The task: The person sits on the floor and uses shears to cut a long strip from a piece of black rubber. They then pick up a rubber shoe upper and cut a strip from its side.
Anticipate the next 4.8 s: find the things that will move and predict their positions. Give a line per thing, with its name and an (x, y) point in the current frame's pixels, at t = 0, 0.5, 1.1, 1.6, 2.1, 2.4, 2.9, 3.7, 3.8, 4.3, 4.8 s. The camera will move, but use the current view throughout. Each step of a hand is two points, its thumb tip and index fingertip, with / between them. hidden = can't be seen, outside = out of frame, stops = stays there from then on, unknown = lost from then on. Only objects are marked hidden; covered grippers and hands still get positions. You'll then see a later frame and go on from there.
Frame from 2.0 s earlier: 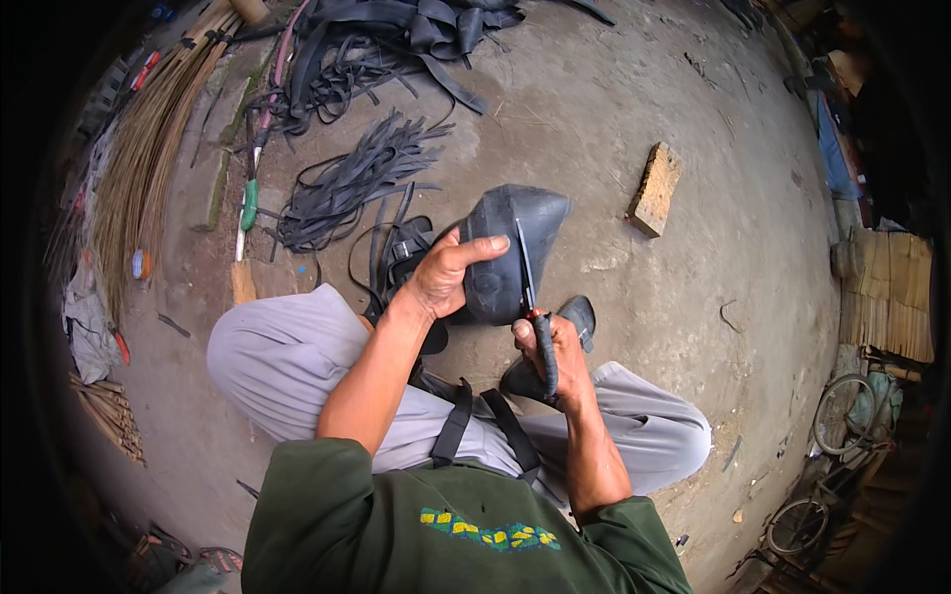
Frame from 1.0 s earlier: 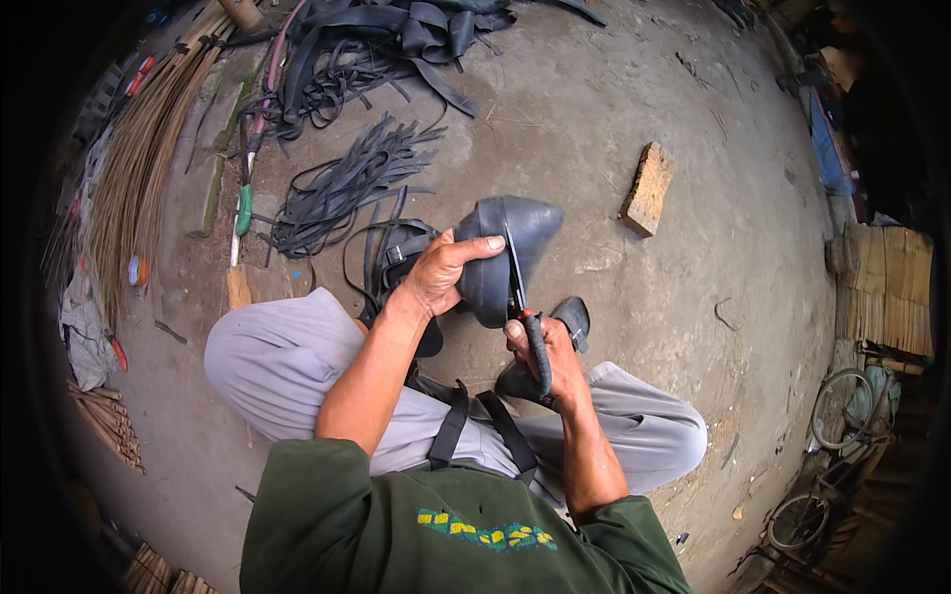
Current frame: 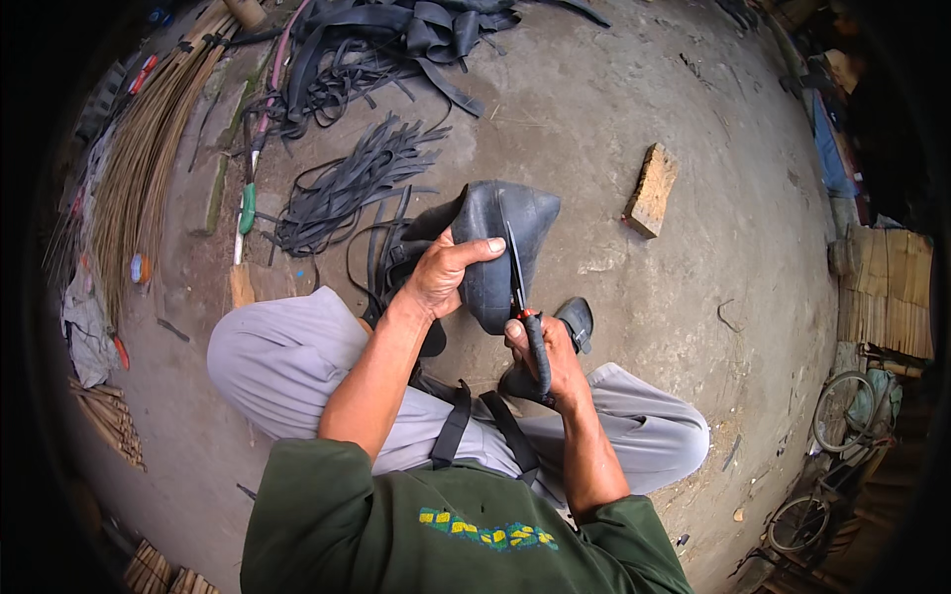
left hand: (501, 247)/(512, 224) (517, 272)/(525, 243) (506, 257)/(513, 231) (518, 281)/(530, 253) (509, 260)/(517, 232) (514, 278)/(525, 249) (500, 256)/(512, 229) (497, 246)/(509, 228) (506, 261)/(514, 234) (513, 284)/(523, 257) (503, 262)/(513, 229)

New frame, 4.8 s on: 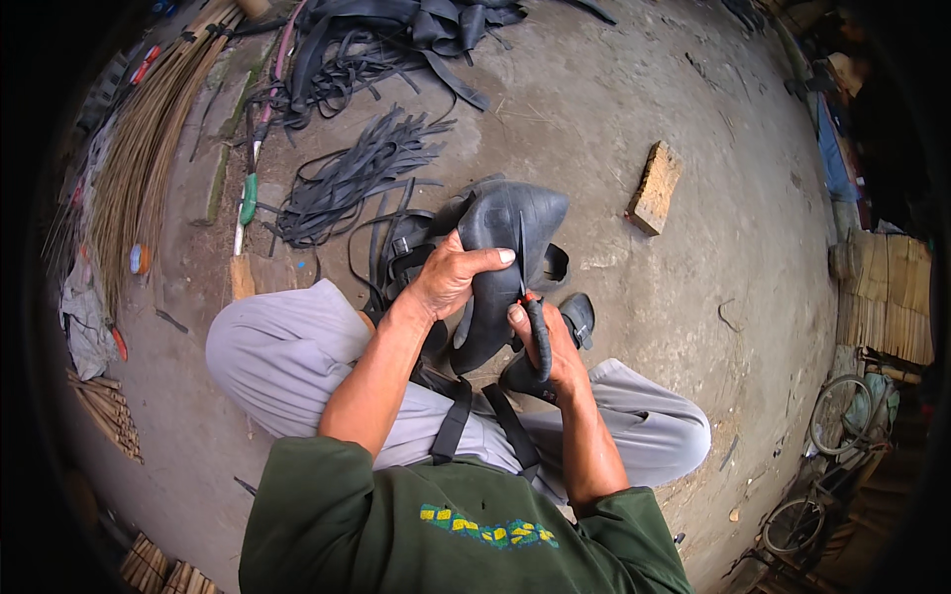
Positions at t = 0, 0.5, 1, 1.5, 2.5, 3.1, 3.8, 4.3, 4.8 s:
long piece of black rubber: (502, 242) (506, 249) (499, 242) (504, 251) (501, 256) (489, 261) (493, 232) (493, 240) (486, 230)
left hand: (509, 256)/(519, 223) (517, 274)/(528, 245) (510, 258)/(516, 235) (520, 277)/(527, 256) (496, 237)/(522, 232) (501, 230)/(511, 224) (500, 241)/(513, 221) (506, 262)/(519, 230) (491, 239)/(500, 214)
right hand: (506, 307)/(522, 325) (508, 302)/(526, 329) (502, 307)/(518, 328) (510, 301)/(523, 332) (503, 316)/(524, 336) (506, 316)/(513, 342) stops

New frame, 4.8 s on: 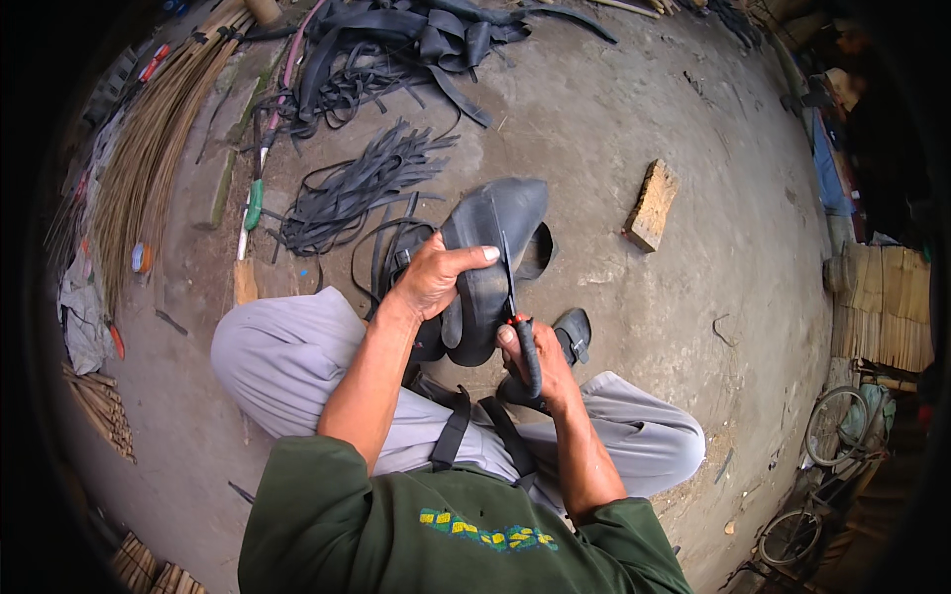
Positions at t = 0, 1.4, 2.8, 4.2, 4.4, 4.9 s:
long piece of black rubber: (489, 244) (498, 259) (484, 242) (498, 261) (494, 259) (489, 254)
left hand: (494, 252)/(502, 229) (510, 276)/(518, 253) (493, 253)/(502, 234) (510, 289)/(517, 267) (504, 274)/(512, 256) (502, 269)/(511, 246)

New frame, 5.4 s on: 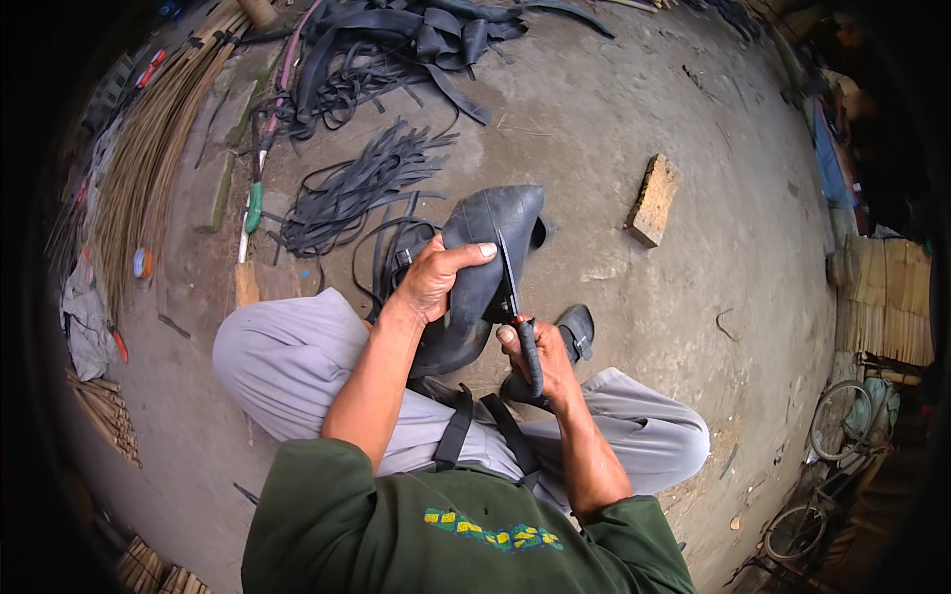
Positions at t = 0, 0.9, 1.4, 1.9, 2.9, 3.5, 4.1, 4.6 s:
shears with black wrapped handles: (519, 318) (517, 322) (520, 315) (519, 311) (524, 305) (519, 308) (532, 298) (538, 293)
long piece of black rubber: (484, 245) (479, 248) (488, 259) (489, 252) (498, 251) (492, 241) (502, 252) (509, 257)
left hand: (494, 257)/(504, 242) (489, 253)/(496, 236) (504, 276)/(511, 254) (501, 268)/(507, 245) (507, 269)/(513, 244) (499, 250)/(503, 228) (516, 273)/(522, 255) (523, 282)/(530, 268)
right hand: (496, 329)/(518, 352) (496, 333)/(515, 356) (501, 321)/(511, 350) (501, 318)/(504, 347) (505, 312)/(506, 334) (500, 316)/(507, 343) (512, 302)/(513, 332) (525, 296)/(516, 330)

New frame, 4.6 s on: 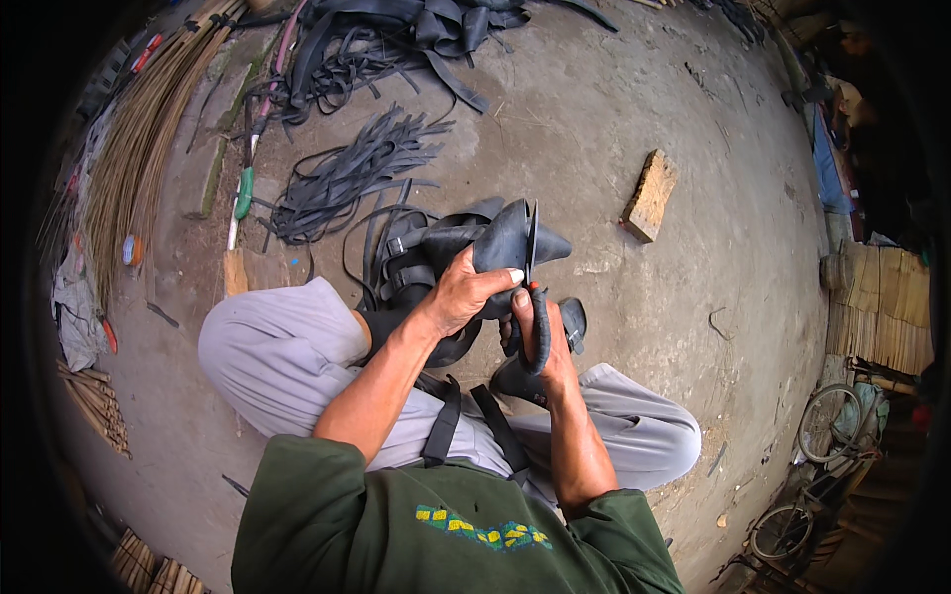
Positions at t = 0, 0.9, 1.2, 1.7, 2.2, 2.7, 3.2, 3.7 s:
shears with black wrapped handles: (532, 287) (589, 269) (622, 224) (650, 265) (616, 253) (633, 248) (615, 278) (630, 295)
long piece of black rubber: (504, 249) (459, 190) (582, 184) (609, 159) (549, 266) (563, 264) (549, 289) (568, 304)
left hand: (518, 275)/(524, 260) (460, 148)/(479, 147) (601, 131)/(600, 160) outside/(561, 14) (548, 251)/(553, 257) (515, 249)/(502, 287) (543, 304)/(552, 311) (546, 319)/(554, 330)
right hand: (519, 289)/(508, 324) (549, 277)/(552, 274) (557, 230)/(576, 237) (597, 279)/(612, 271) (575, 259)/(575, 258) (597, 254)/(602, 246) (576, 290)/(585, 275) (599, 300)/(607, 291)

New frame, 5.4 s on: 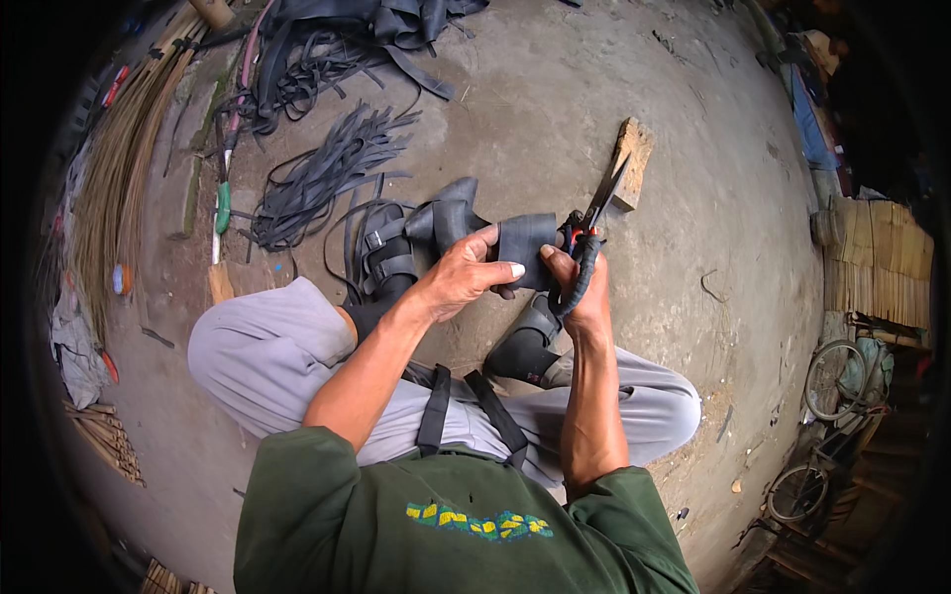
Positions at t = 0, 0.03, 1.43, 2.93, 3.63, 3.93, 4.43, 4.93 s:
shears with black wrapped handles: (584, 233) (584, 231) (513, 281) (500, 289) (505, 288) (505, 294) (511, 284) (518, 278)
long piece of black rubber: (526, 249) (526, 246) (475, 193) (459, 212) (468, 199) (449, 173) (468, 185) (485, 201)
left hand: (522, 267)/(532, 244) (521, 262)/(530, 239) (487, 219)/(486, 201) (460, 199)/(457, 233) (463, 207)/(477, 198) (443, 185)/(458, 171) (472, 207)/(479, 179) (490, 220)/(495, 186)
right hand: (543, 250)/(552, 257) (544, 248)/(551, 254) (494, 294)/(515, 313) (483, 307)/(501, 320) (487, 306)/(507, 319) (487, 312)/(506, 324) (489, 301)/(511, 316) (491, 293)/(514, 311)

